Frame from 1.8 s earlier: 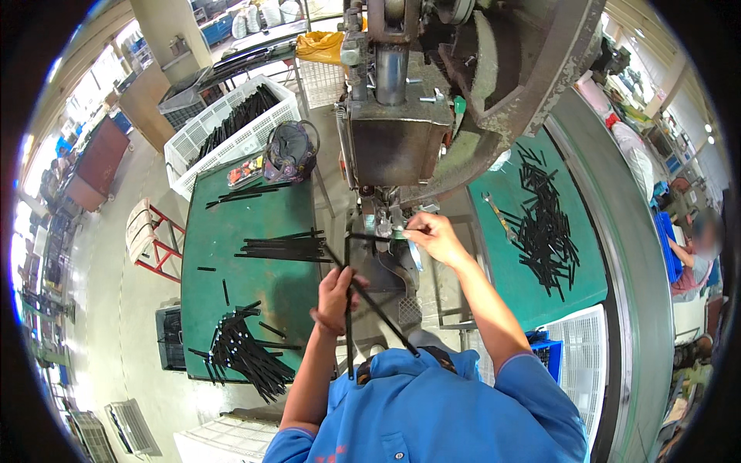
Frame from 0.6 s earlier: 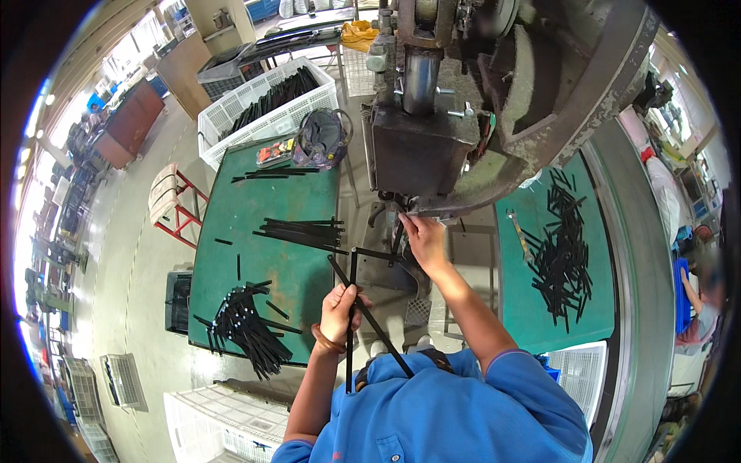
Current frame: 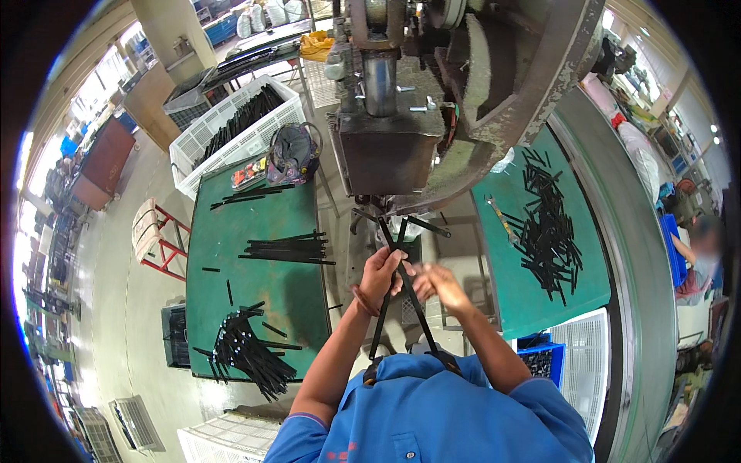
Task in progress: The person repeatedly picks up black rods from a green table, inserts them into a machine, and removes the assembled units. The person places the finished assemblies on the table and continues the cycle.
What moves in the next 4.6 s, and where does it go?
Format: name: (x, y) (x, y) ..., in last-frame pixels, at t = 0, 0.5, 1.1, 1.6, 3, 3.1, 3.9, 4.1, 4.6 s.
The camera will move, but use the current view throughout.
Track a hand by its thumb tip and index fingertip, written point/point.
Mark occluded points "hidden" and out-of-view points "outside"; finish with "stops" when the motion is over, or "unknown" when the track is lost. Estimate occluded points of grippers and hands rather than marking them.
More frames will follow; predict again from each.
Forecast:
crossed pair of long black rods: (396, 259) (396, 261) (395, 261) (368, 266) hidden hidden hidden hidden hidden
short black strip: (367, 215) (366, 215) (365, 215) (323, 223) hidden hidden hidden hidden hidden
crossed pair of long black rods: hidden hidden hidden hidden (338, 285) (356, 284) (383, 269) stops
left hand: (397, 252)/(405, 257) (400, 254)/(406, 262) (399, 256)/(406, 263) (372, 265)/(375, 272) (330, 288)/(338, 274) (341, 290)/(351, 277) (389, 235)/(393, 232) stops
right hand: (426, 265)/(418, 276) (408, 295)/(399, 299) (407, 296)/(398, 300) (385, 304)/(376, 304) (384, 284)/(378, 285) (403, 278)/(396, 279) (401, 211)/(402, 203) (403, 208)/(405, 199) (417, 212)/(415, 207)

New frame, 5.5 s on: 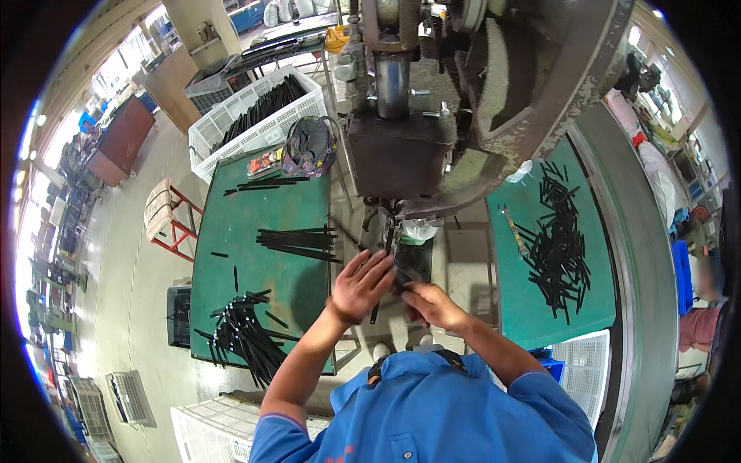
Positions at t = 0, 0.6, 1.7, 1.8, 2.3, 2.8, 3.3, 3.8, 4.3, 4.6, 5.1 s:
crossed pair of long black rods: (384, 266) (395, 267) (391, 265) (386, 266) (387, 271) (394, 278) (395, 272) (393, 274) (387, 284) stops
left hand: (381, 287)/(394, 269) (400, 265)/(412, 247) (381, 284)/(386, 270) (381, 269)/(388, 260) (387, 256)/(392, 260) (389, 259)/(396, 263) (389, 256)/(397, 260) (388, 258)/(396, 263) (380, 260)/(387, 262) stops
right hand: (406, 296)/(402, 303) (418, 281)/(412, 272) (420, 283)/(418, 261) (419, 302)/(414, 279) (428, 314)/(417, 298) (410, 211)/(415, 206) (427, 205)/(431, 200) (397, 220)/(395, 229) (445, 237)/(442, 244) (542, 290)/(543, 283) (533, 277)/(536, 272)

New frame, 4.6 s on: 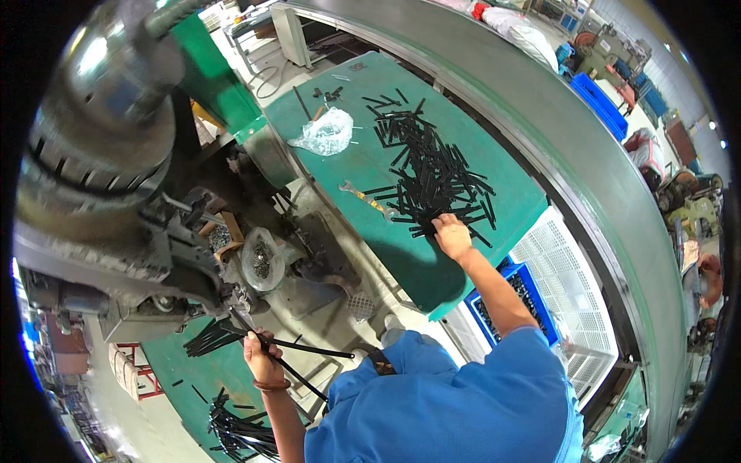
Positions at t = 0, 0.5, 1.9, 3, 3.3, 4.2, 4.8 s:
crossed pair of long black rods: (271, 345) (271, 347) (264, 335) (249, 381) (253, 396) (258, 369) (270, 322)
short black strip: hidden hidden (257, 305) (230, 345) (229, 361) (246, 330) (273, 283)
short black strip: hidden hidden (327, 291) (262, 308) (250, 316) (242, 311) (237, 322)
left hand: (249, 333)/(258, 331) (251, 334)/(261, 332) (255, 325)/(265, 325) (237, 376)/(247, 371) (241, 393)/(250, 386) (249, 365)/(261, 360) (264, 314)/(276, 312)
right hand: (438, 231)/(436, 224) (420, 226)/(421, 219) (324, 294)/(324, 302) (253, 311)/(257, 307) (255, 299)/(263, 295) (235, 291)/(245, 292) (299, 337)/(297, 335)

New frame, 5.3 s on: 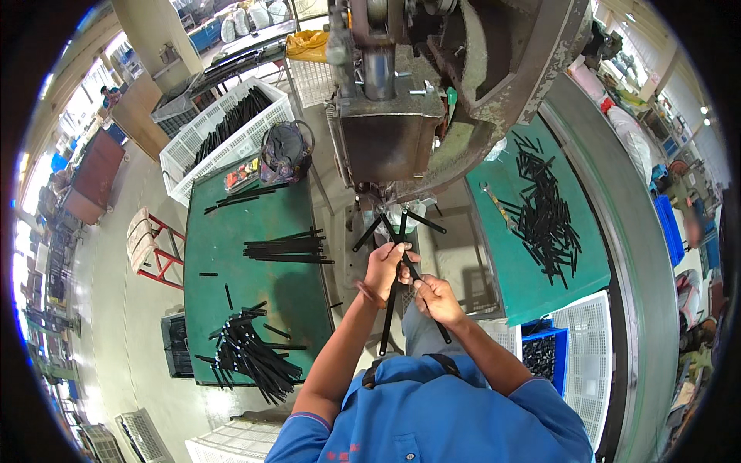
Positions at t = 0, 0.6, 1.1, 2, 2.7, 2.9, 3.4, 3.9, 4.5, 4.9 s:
crossed pair of long black rods: (401, 255) (402, 248) (258, 356) hidden hidden hidden hidden hidden hidden hidden
crossed pair of long black rods: hidden hidden hidden (315, 284) (389, 281) (387, 269) (383, 259) (392, 263) (399, 261) (387, 253)
left hand: (402, 245)/(411, 248) (406, 238)/(413, 241) (256, 348)/(252, 352) (309, 279)/(316, 275) (389, 279)/(399, 281) (388, 250)/(395, 253) (381, 226)/(390, 229) (391, 237)/(396, 241) (385, 242)/(393, 250) (382, 264)/(391, 263)
right hand: (416, 282)/(409, 286) (422, 277)/(415, 279) (343, 291)/(342, 286) (348, 303)/(351, 303) (399, 207)/(400, 209) (391, 199)/(391, 193) (408, 197)/(405, 189) (384, 207)/(387, 215) (405, 225)/(407, 227) (389, 218)/(394, 220)

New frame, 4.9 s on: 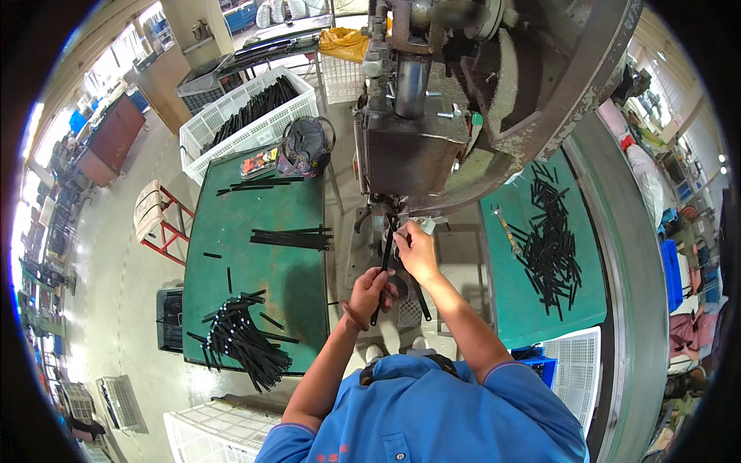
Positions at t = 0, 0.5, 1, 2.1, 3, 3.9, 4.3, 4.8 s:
crossed pair of long black rods: (391, 264) (391, 264) (390, 265) (388, 271) (389, 282) (380, 278) stops
left hand: (384, 273)/(393, 273) (383, 272)/(392, 272) (383, 269)/(391, 270) (389, 254)/(391, 258) (385, 255)/(387, 258) (375, 257)/(379, 260) stops
right hand: (398, 230)/(402, 233) (402, 259)/(405, 261) (403, 255)/(407, 259) (395, 219)/(396, 220) (435, 227)/(437, 231) (528, 287)/(528, 285) (531, 280)/(531, 278) (514, 269)/(514, 268)

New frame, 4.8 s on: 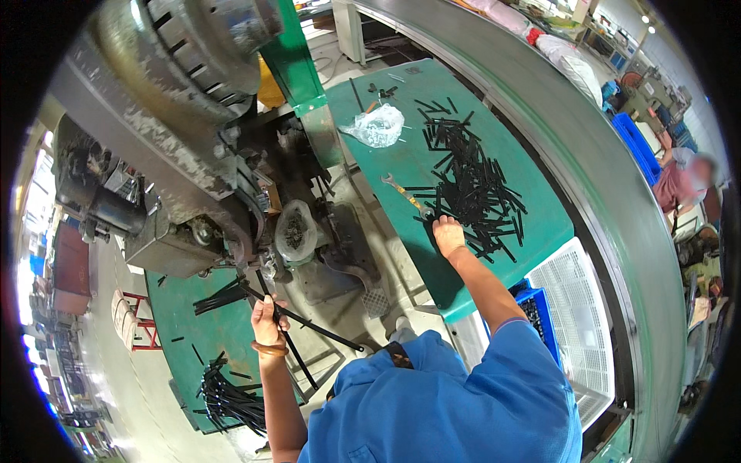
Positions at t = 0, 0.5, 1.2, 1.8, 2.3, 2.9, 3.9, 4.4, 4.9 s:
crossed pair of long black rods: (277, 313) (277, 312) (280, 311) (281, 308) (281, 303) (278, 301) (263, 316) (254, 348) (252, 358)
short black strip: hidden hidden hidden hidden (281, 266) (283, 273) (263, 273) (246, 311) (241, 319)
short black strip: hidden hidden hidden hidden (287, 265) (306, 267) (301, 288) (263, 283) (260, 282)
left hand: (266, 297)/(273, 299) (267, 297)/(276, 299) (269, 298)/(277, 300) (272, 294)/(280, 296) (274, 291)/(283, 292) (273, 292)/(283, 291) (255, 303)/(264, 301) (246, 341)/(254, 340) (242, 350)/(250, 348)
right hand: (439, 228)/(440, 227) (454, 233)/(453, 230) (439, 203)/(441, 199) (345, 246)/(351, 244) (293, 270)/(299, 267) (307, 269)/(312, 266) (297, 284)/(303, 286) (263, 274)/(266, 276) (267, 277)/(272, 280)

